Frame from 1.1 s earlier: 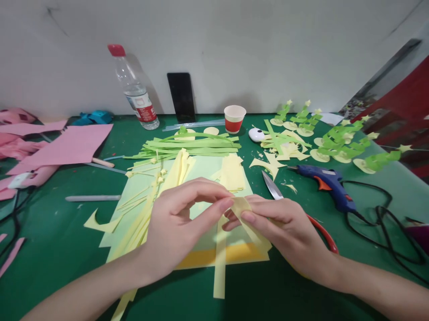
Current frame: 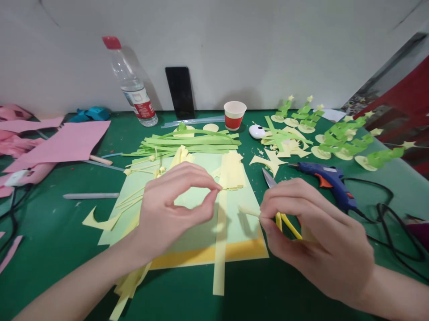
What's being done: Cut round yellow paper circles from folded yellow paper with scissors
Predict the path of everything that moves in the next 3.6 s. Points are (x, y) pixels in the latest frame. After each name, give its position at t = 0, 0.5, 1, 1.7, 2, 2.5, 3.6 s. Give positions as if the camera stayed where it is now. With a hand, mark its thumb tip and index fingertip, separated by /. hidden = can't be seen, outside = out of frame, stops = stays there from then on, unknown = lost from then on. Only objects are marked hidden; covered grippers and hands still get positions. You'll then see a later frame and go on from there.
pale yellow paper strip: (252, 212) (248, 225) (246, 216) (241, 199) (232, 180) (221, 180) (199, 161)
scissors with red and yellow handles: (282, 219) (282, 219) (282, 219) (282, 219) (282, 219) (321, 219) hidden
left hand: (219, 195)/(228, 202) (238, 227)/(248, 235) (244, 221)/(254, 220) (240, 220)/(256, 222) (240, 192)/(245, 212) (227, 183)/(235, 204) (200, 164)/(207, 183)
right hand: (263, 211)/(259, 225) (257, 213)/(255, 224) (254, 208)/(257, 223) (260, 179)/(259, 190) (285, 204)/(287, 195) (313, 229)/(291, 211) unknown

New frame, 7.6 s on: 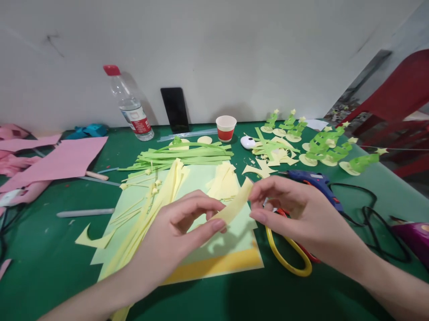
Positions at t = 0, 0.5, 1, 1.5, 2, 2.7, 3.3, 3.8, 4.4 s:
pale yellow paper strip: (231, 209) (225, 260) (234, 221) (236, 224) (237, 224) (240, 229) (235, 233) (236, 232) (241, 211)
left hand: (222, 219)/(227, 218) (235, 227)/(248, 251) (236, 228)/(250, 254) (238, 238)/(249, 256) (237, 240)/(246, 258) (244, 243)/(249, 276) (236, 241)/(239, 276) (236, 243)/(237, 275) (218, 224)/(227, 244)
right hand: (242, 209)/(246, 201) (245, 212)/(249, 223) (250, 216)/(260, 224) (253, 223)/(261, 230) (259, 213)/(261, 233) (250, 234)/(244, 238) (242, 242)/(260, 249) (248, 241)/(261, 253) (265, 216)/(284, 221)

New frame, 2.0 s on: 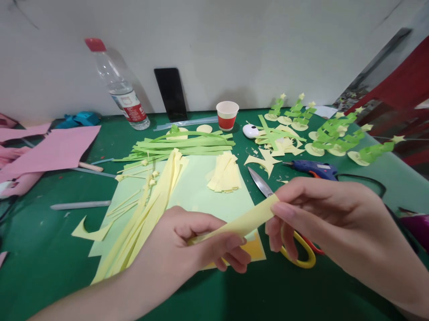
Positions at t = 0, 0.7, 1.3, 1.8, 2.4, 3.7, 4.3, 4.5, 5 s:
pale yellow paper strip: (243, 223) (246, 228) (240, 232) (241, 231) (248, 207) (264, 254) (260, 247) (257, 241) (249, 231)
left hand: (242, 238)/(253, 261) (249, 242)/(256, 281) (240, 239)/(244, 279) (239, 241)/(242, 279) (220, 221)/(230, 245) (222, 218)/(194, 245) (214, 208)/(201, 237) (211, 199)/(208, 229) (214, 204)/(222, 207)
right hand: (269, 210)/(273, 234) (258, 234)/(250, 238) (248, 242)/(268, 249) (255, 242)/(271, 256) (276, 212)/(299, 219) (239, 246)/(259, 289) (236, 234)/(250, 279) (238, 230)/(249, 274) (244, 226)/(232, 255)

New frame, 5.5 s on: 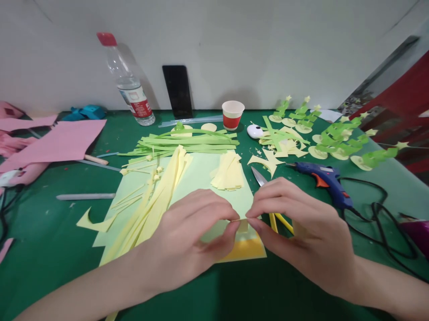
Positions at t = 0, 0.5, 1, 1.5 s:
pale yellow paper strip: (244, 225) (243, 228) (247, 223) (238, 216)
right hand: (252, 214)/(249, 225) (254, 219)/(249, 229) (254, 215)/(249, 223) (257, 206)/(254, 215)

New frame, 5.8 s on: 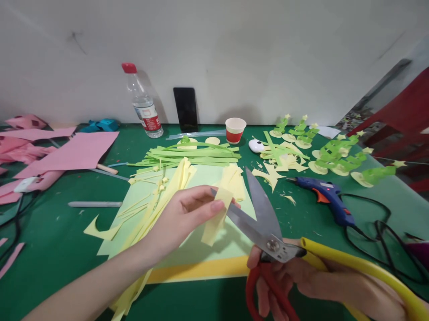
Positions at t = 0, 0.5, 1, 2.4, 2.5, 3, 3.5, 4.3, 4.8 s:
pale yellow paper strip: (217, 217) (231, 211) (221, 218) (217, 207) (223, 192) hidden hidden hidden hidden
scissors with red and yellow handles: hidden hidden (292, 245) (291, 230) stops
left hand: (226, 199)/(228, 205) (237, 219)/(239, 235) (233, 214)/(240, 236) (227, 194)/(230, 205) (229, 201)/(229, 216) (223, 228)/(219, 246) (203, 199)/(210, 177) (219, 191)/(222, 184) (225, 185)/(227, 178)

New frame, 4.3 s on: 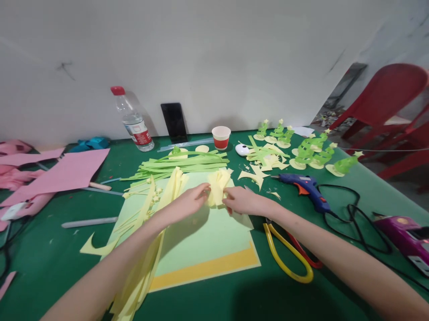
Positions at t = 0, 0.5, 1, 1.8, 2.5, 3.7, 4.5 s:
orange paper sheet: (206, 269) (206, 269) (206, 269) (236, 260) (233, 241) (232, 236) (231, 237)
light green paper sheet: (198, 226) (198, 226) (198, 226) (202, 222) (204, 220) stops
left hand: (210, 195)/(213, 188) (215, 189)/(217, 182) (220, 263)/(227, 257) (224, 276)/(228, 252) (227, 271)/(226, 247) (223, 264)/(227, 246) (231, 275)/(227, 240)
right hand: (221, 205)/(221, 203) (219, 198)/(220, 195) (254, 242)/(257, 257) (261, 273)/(258, 267) (267, 278)/(262, 271) (269, 275)/(268, 275) (257, 255)/(269, 267)

